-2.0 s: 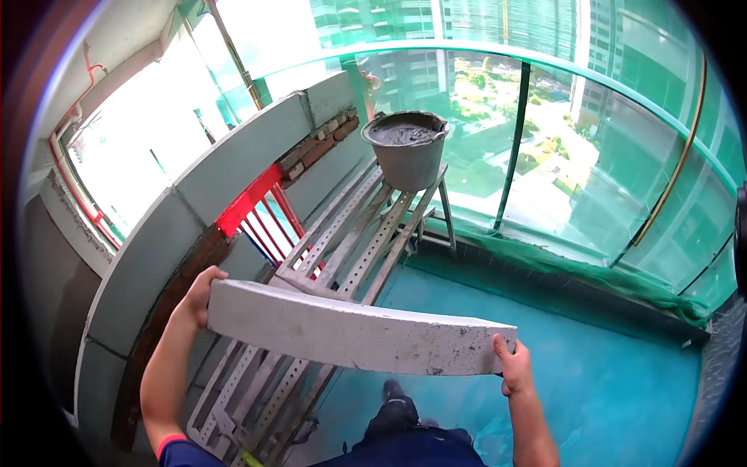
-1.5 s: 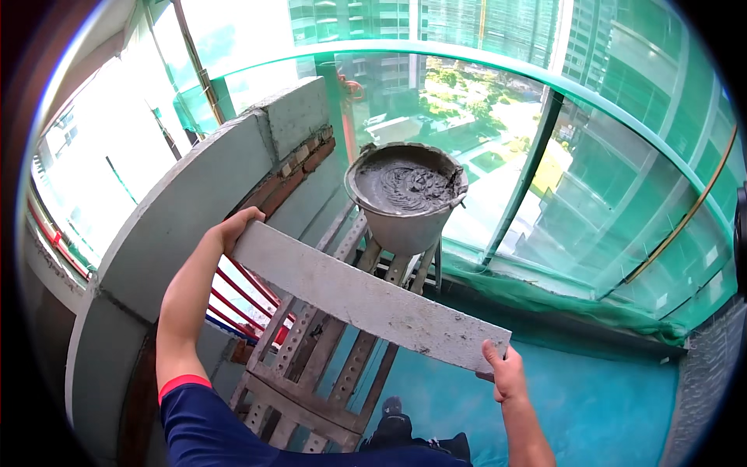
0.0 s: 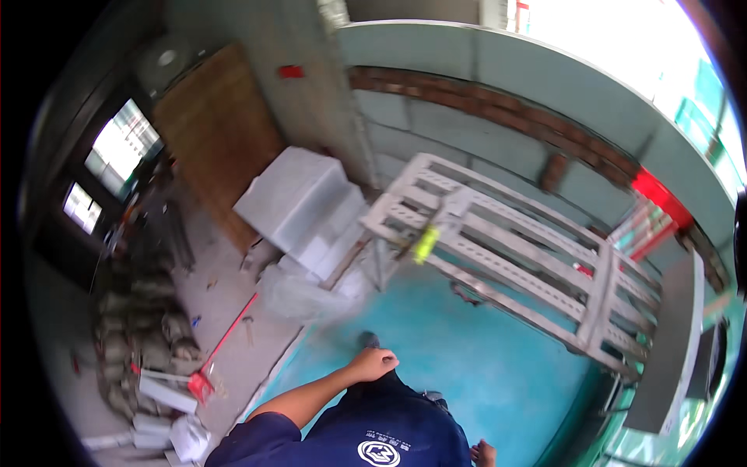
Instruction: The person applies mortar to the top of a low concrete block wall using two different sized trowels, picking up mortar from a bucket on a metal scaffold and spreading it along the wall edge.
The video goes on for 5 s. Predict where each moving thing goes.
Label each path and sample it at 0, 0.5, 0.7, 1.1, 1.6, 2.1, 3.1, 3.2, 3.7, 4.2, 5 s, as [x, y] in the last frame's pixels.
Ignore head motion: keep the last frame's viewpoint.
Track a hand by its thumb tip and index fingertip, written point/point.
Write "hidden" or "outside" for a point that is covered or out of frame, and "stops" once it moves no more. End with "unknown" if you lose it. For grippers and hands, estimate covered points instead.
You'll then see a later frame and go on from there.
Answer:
grey concrete block: [313, 214] [313, 214] [313, 214] [313, 214] [296, 232] [311, 228] [295, 307] [321, 321] [395, 396] [579, 390] [644, 334]
left hand: [396, 362]/[394, 360] [291, 354]/[293, 363] [268, 347]/[270, 353] [265, 307]/[270, 313] [252, 265]/[259, 274] [267, 248]/[275, 254] [279, 263]/[280, 268] [287, 269]/[288, 273] [358, 315]/[353, 302] [626, 284]/[608, 264] [668, 251]/[656, 237]
right hand: [481, 440]/[476, 445] [420, 365]/[420, 370] [365, 340]/[369, 346] [353, 257]/[362, 258] [315, 182]/[331, 178] [313, 185]/[328, 185] [305, 288]/[325, 301] [328, 306]/[348, 322] outside outside [631, 417]/[630, 425]

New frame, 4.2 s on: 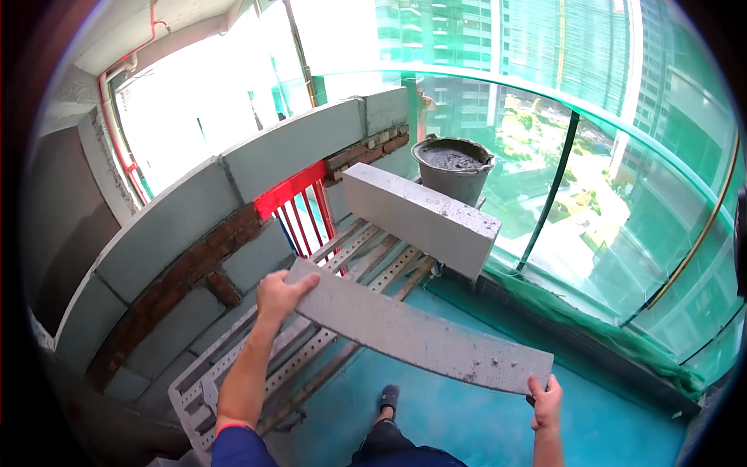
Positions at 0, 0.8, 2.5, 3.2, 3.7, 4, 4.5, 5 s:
grey concrete block: [414, 339] [401, 236] [405, 226] stops
left hand: [315, 278]/[296, 285] [345, 189]/[330, 195] unknown
right hand: [532, 375]/[534, 376] [471, 278]/[484, 274] outside [172, 460]/[173, 447] outside/[167, 461] [168, 466]/[174, 456] outside outside

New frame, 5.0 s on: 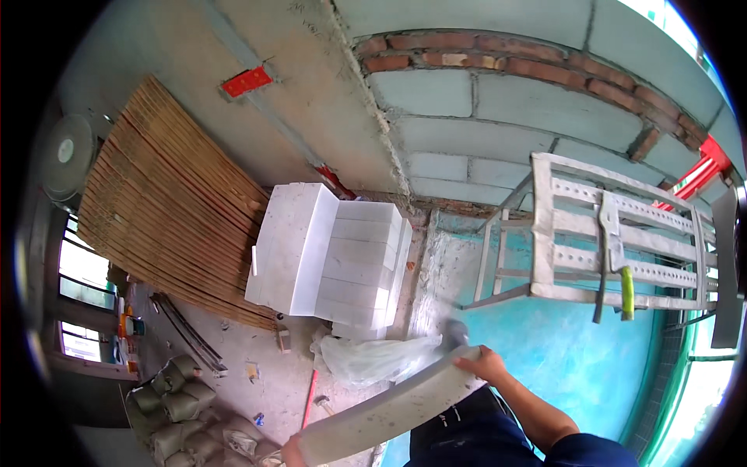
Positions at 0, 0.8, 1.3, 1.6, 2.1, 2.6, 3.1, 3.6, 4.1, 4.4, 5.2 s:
grey concrete block: [391, 411] [701, 367] [727, 292] [729, 275] [727, 263] stops
grey concrete block: [306, 250] [306, 250] [306, 250] [306, 250] [306, 250] [306, 250] [306, 250] [306, 250] [306, 250] [311, 245] [378, 318]
right hand: [458, 362]/[480, 353] [670, 439]/[667, 430] unknown

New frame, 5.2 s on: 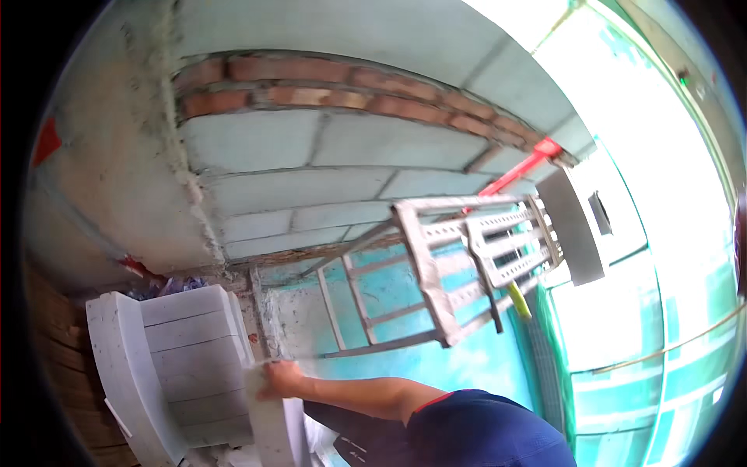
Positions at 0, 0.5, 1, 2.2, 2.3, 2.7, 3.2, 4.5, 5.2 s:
grey concrete block: [274, 426] [382, 439] [503, 388] [560, 239] [558, 240] [559, 232] stops
grey concrete block: [134, 379] [134, 379] [134, 379] [134, 379] [134, 379] [134, 379] [134, 379] [134, 379] [156, 381]
left hand: [226, 455]/[232, 455] [283, 442]/[272, 438] [454, 391]/[432, 389] [552, 180]/[535, 165] [551, 179]/[535, 167] [574, 262]/[571, 261] [445, 396]/[440, 398] outside [163, 459]/outside
right hand: [262, 399]/[271, 375] [402, 432]/[407, 417] [550, 382]/[545, 382] [586, 290]/[588, 290] [583, 292]/[584, 293] [548, 335]/[541, 334] [523, 376]/[516, 373] [153, 302]/[157, 272] [147, 317]/[157, 293]

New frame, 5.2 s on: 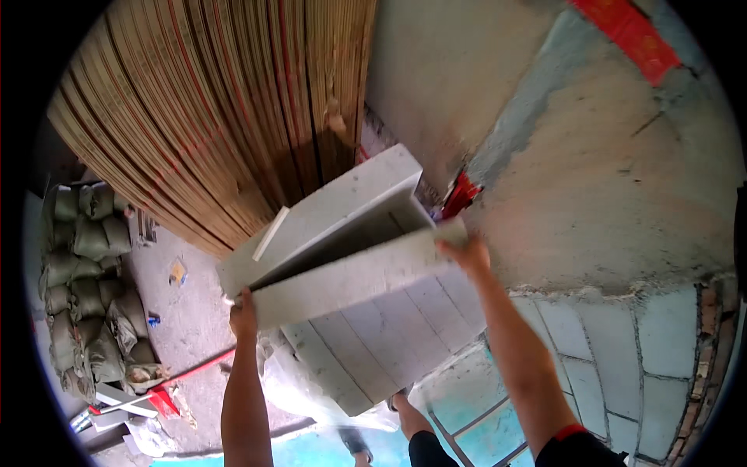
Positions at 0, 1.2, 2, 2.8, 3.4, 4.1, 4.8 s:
grey concrete block: [356, 278] outside hidden hidden hidden hidden hidden
left hand: [247, 291]/[242, 307] outside unknown
right hand: [434, 247]/[459, 243] outside unknown

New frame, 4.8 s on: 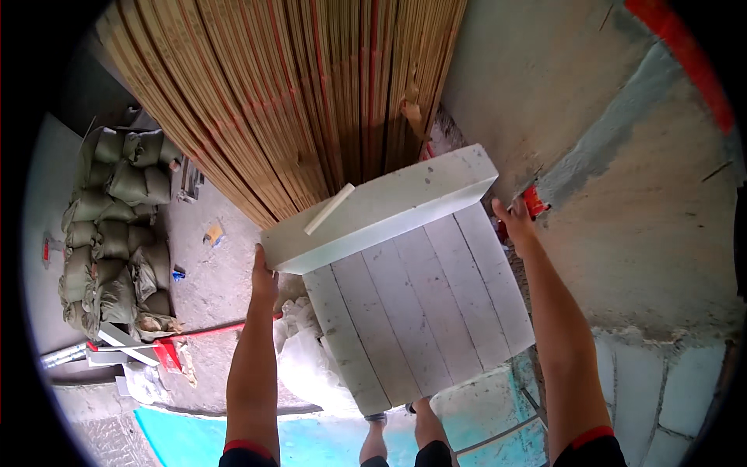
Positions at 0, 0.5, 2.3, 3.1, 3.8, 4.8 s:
grey concrete block: [379, 211] [361, 218] hidden hidden hidden hidden
left hand: [254, 250]/[263, 247] [255, 237]/[266, 232] unknown
right hand: [493, 204]/[510, 199] [474, 165]/[483, 164] unknown

